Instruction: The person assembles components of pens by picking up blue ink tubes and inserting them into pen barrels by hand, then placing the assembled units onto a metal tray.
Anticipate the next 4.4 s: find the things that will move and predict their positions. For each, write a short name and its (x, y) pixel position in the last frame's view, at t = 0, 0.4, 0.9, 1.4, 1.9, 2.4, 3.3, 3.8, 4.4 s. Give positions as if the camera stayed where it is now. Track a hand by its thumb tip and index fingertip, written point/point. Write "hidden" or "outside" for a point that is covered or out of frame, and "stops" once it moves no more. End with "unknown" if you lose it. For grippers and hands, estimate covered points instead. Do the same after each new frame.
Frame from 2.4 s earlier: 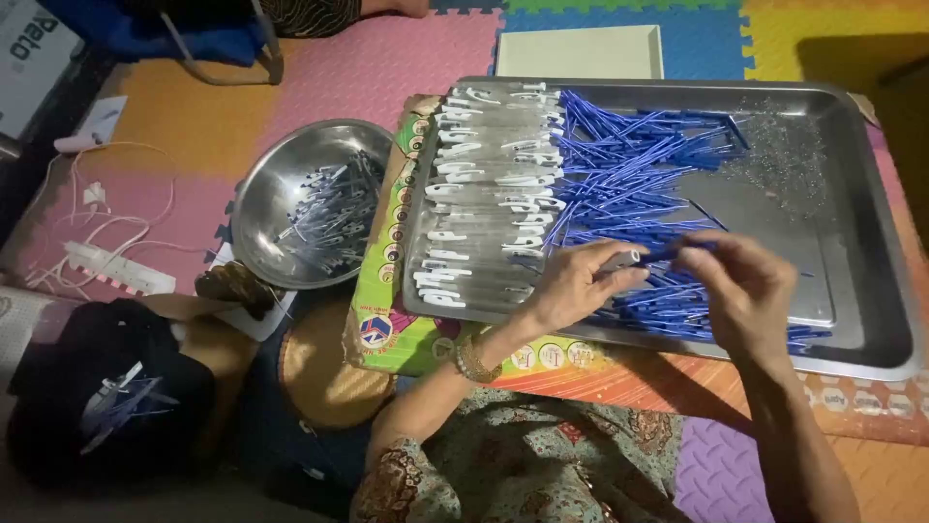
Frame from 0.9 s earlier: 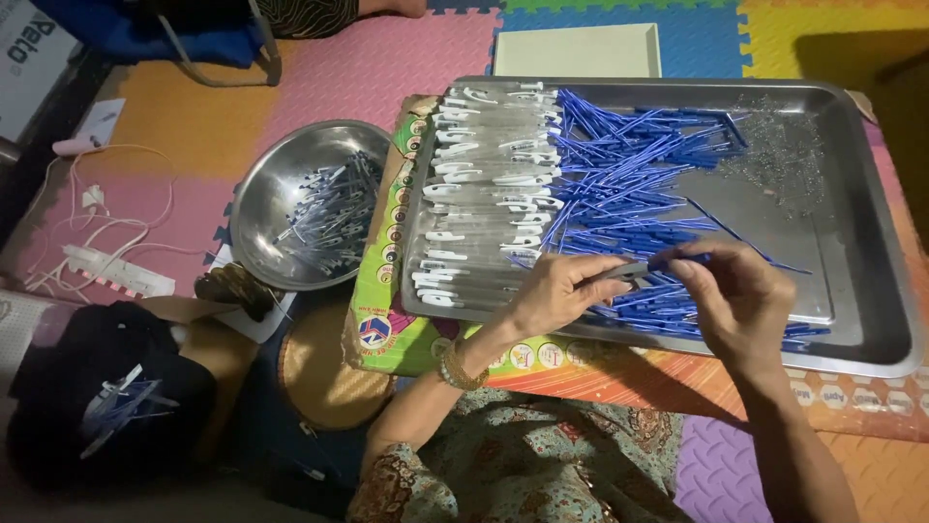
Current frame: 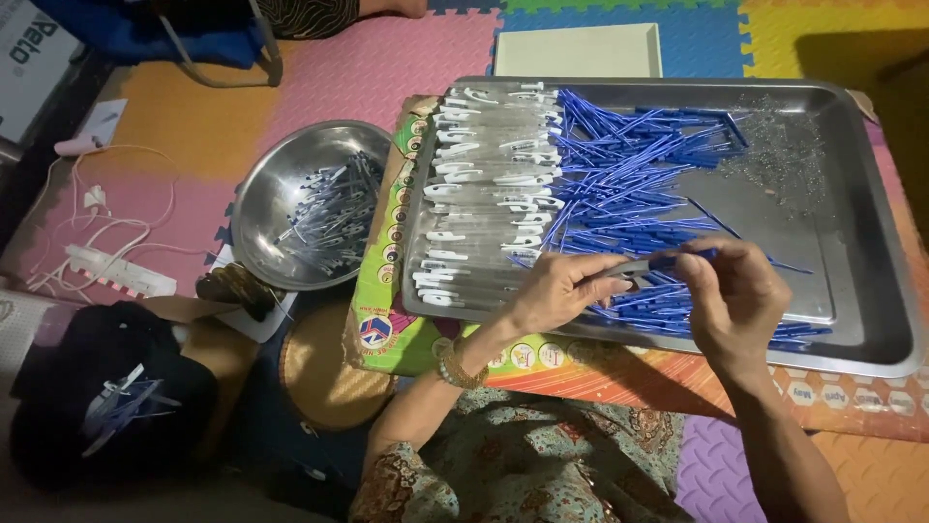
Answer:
clear pen barrel with white clip: (607, 272) (608, 273) (601, 273) (606, 279) (605, 278) (546, 252) hidden hidden hidden
short blue pen plunger: (674, 260) (675, 263) (674, 262) (670, 269) (655, 272) hidden hidden hidden hidden
left hand: (620, 289)/(634, 261) (620, 291)/(634, 267) (608, 289)/(622, 264) (614, 295)/(625, 268) (616, 295)/(627, 268) (561, 265)/(581, 242) (455, 195)/(450, 164) (526, 251)/(533, 225) (569, 270)/(577, 244)
right hand: (683, 257)/(689, 253) (675, 262)/(685, 258) (695, 255)/(698, 245) (668, 268)/(672, 260) (657, 267)/(688, 249) (724, 259)/(729, 224) (636, 257)/(634, 256) (787, 198)/(781, 212) (759, 210)/(760, 205)

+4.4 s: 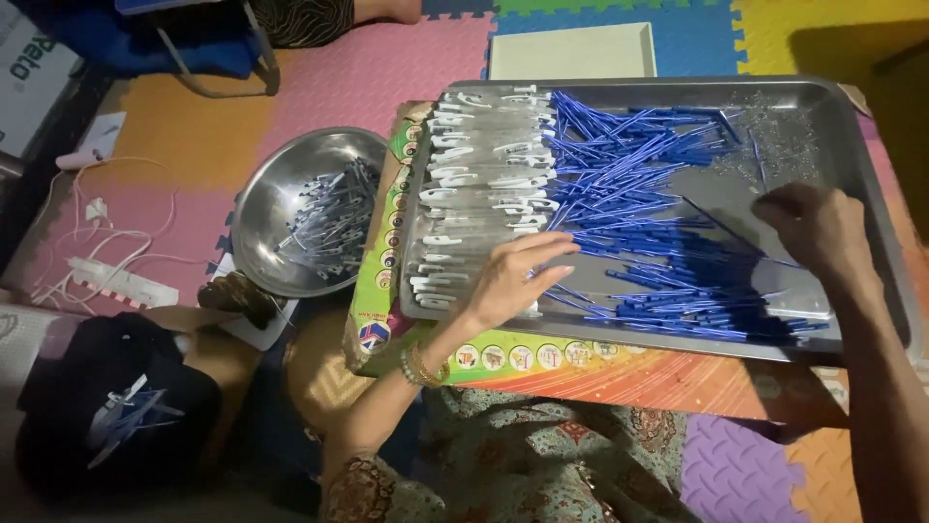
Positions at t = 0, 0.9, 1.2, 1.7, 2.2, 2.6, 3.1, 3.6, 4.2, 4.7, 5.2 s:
blue ink tube: (761, 169) (730, 246) (741, 261) (714, 270) (710, 266) (722, 259) (685, 259) (690, 258) hidden hidden hidden
clear pen barrel with white clip: hidden hidden hidden hidden hidden hidden (514, 253) (570, 263) (585, 259) (587, 257) (593, 260)
left hand: (568, 273)/(575, 247) (621, 241)/(627, 228) (619, 240)/(624, 226) (624, 268)/(632, 255) (626, 287)/(640, 265) (525, 260)/(515, 254) (529, 257)/(528, 248) (587, 273)/(600, 251) (612, 267)/(609, 242) (606, 264)/(602, 235) (609, 266)/(613, 234)
right hand: (758, 208)/(759, 202) (675, 248)/(689, 244) (669, 252)/(687, 247) (649, 272)/(659, 259) (675, 277)/(664, 268) (687, 268)/(670, 262) (642, 260)/(633, 255) (647, 256)/(643, 251) (625, 268)/(617, 259) (659, 253)/(655, 249) (667, 241)/(657, 217)

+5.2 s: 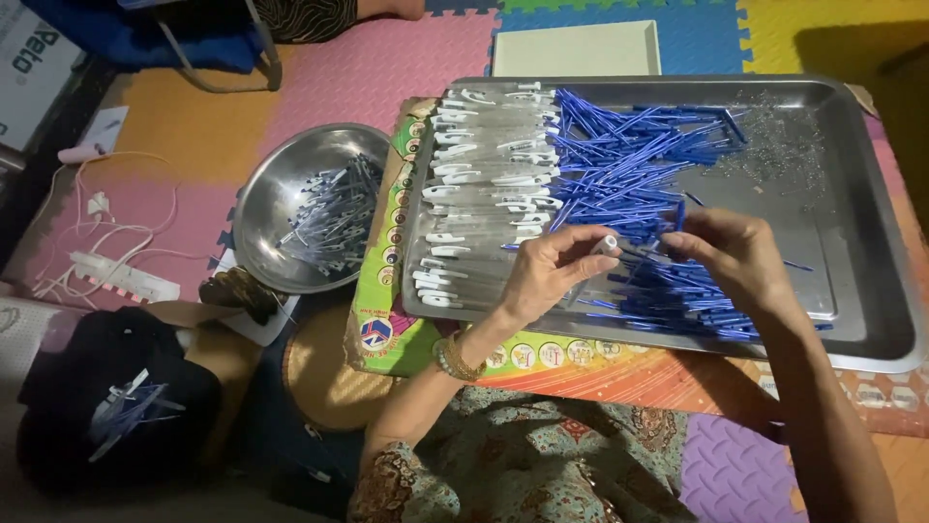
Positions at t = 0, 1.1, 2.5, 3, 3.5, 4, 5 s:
clear pen barrel with white clip: (594, 261) (607, 277) (602, 276) (600, 279) (460, 228) hidden hidden
short blue pen plunger: (679, 219) (665, 263) (644, 267) hidden hidden hidden hidden
left hand: (610, 267)/(615, 235) (628, 295)/(637, 261) (611, 287)/(622, 263) (613, 295)/(627, 268) (475, 235)/(488, 212) (335, 219)/(301, 185) (562, 271)/(568, 248)
right hand: (668, 243)/(659, 218) (682, 262)/(678, 247) (646, 263)/(647, 261) (641, 273)/(638, 268) (671, 252)/(679, 212) (611, 268)/(619, 265) (683, 195)/(687, 197)

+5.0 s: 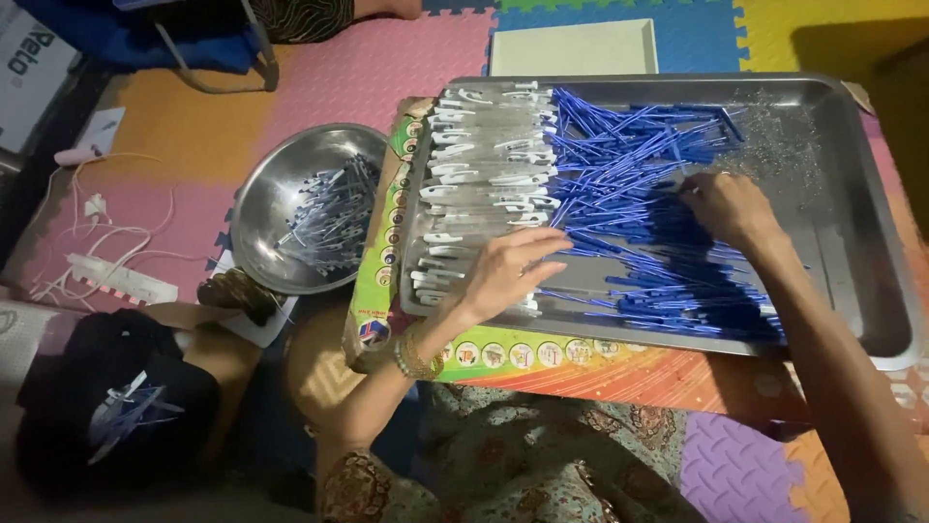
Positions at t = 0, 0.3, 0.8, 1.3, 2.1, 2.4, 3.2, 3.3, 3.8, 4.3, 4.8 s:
blue ink tube: (679, 163) (687, 165) (693, 218) (700, 230) (702, 253) (695, 252) (710, 262) (712, 264) (695, 259) hidden hidden
clear pen barrel with white clip: hidden hidden hidden hidden hidden hidden (536, 218) (544, 221) (589, 242) (591, 265) (572, 238)
left hand: (562, 268)/(568, 245) (575, 270)/(583, 248) (620, 257)/(626, 238) (617, 269)/(622, 238) (493, 246)/(492, 233) (495, 255)/(495, 243) (514, 203)/(511, 197) (522, 211)/(521, 202) (563, 233)/(566, 223) (611, 273)/(609, 229) (589, 244)/(588, 200)
right hand: (682, 191)/(685, 194) (686, 200)/(690, 201) (646, 252)/(640, 238) (646, 254)/(653, 242) (653, 275)/(645, 272) (651, 271)/(647, 268) (647, 259)/(652, 247) (649, 260)/(657, 250) (640, 262)/(641, 241) (617, 268)/(621, 241) (621, 278)/(624, 268)

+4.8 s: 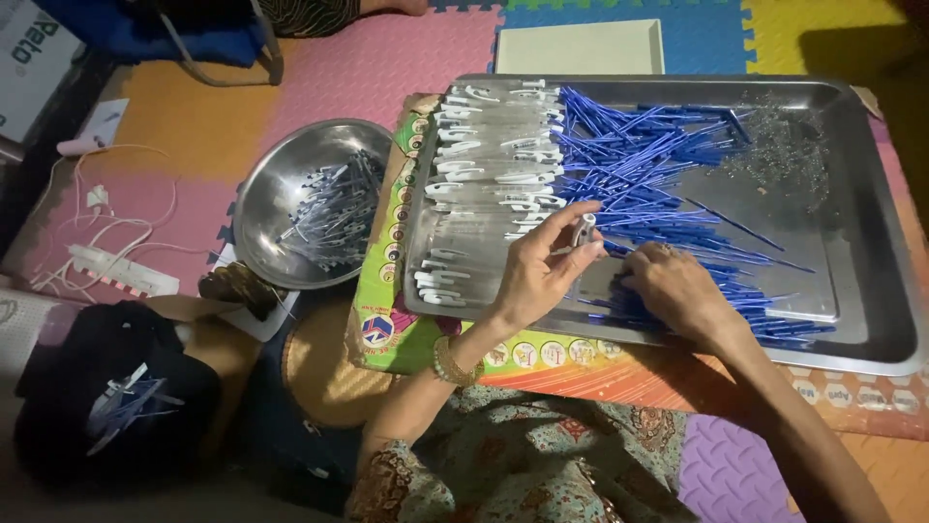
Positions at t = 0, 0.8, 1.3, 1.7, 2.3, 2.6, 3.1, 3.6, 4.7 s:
clear pen barrel with white clip: (578, 240) (610, 252) (613, 265) (619, 267) (623, 268) (618, 257) (292, 197) hidden hidden
short blue pen plunger: hidden (739, 238) (696, 249) (678, 258) (675, 256) hidden hidden hidden hidden
left hand: (594, 246)/(595, 203) (632, 266)/(647, 233) (641, 279)/(655, 243) (642, 284)/(652, 247) (644, 282)/(649, 263) (636, 269)/(654, 242) (294, 205)/(283, 178) (413, 198)/(406, 170) (632, 267)/(638, 247)
right hand: (624, 280)/(627, 271) (726, 242)/(734, 228) (696, 256)/(694, 237) (682, 264)/(693, 240) (687, 266)/(692, 244) (690, 263)/(702, 223) (748, 239)/(744, 221) (757, 225)/(753, 229) (648, 266)/(649, 251)

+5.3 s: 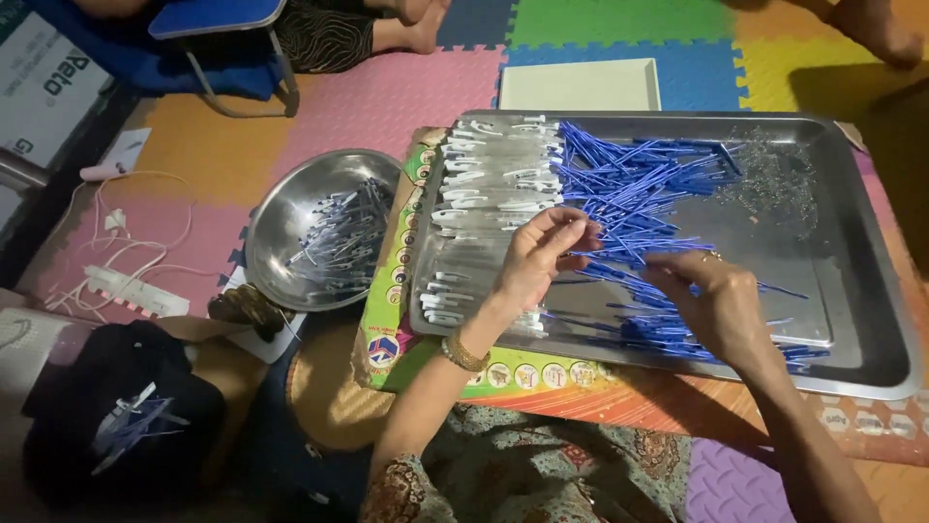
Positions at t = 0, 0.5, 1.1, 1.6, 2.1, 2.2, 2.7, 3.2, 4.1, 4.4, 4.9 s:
blue ink tube: (718, 275) (722, 276) (721, 280) (669, 251) (655, 265) (651, 265) (652, 257) hidden hidden hidden hidden
clear pen barrel with white clip: hidden hidden hidden hidden hidden (522, 262) (568, 265) (568, 248) (578, 266) (588, 270) (587, 281)
short blue pen plunger: hidden hidden hidden hidden hidden hidden hidden hidden (652, 253) (647, 256) (617, 288)
left hand: (582, 231)/(586, 219) (589, 243)/(598, 230) (601, 265)/(609, 257) (604, 265)/(607, 244) (521, 265)/(525, 259) (531, 267)/(538, 257) (582, 273)/(595, 259) (576, 246)/(576, 222) (588, 276)/(601, 248) (598, 293)/(607, 252) (602, 300)/(614, 266)
right hand: (646, 279)/(643, 259) (662, 286)/(655, 262) (658, 287)/(658, 268) (656, 251)/(652, 250) (623, 265)/(623, 267) (618, 265)/(619, 266) (615, 263)/(613, 257) (597, 276)/(595, 271) (660, 257)/(657, 247) (682, 256)/(694, 244) (624, 294)/(623, 259)

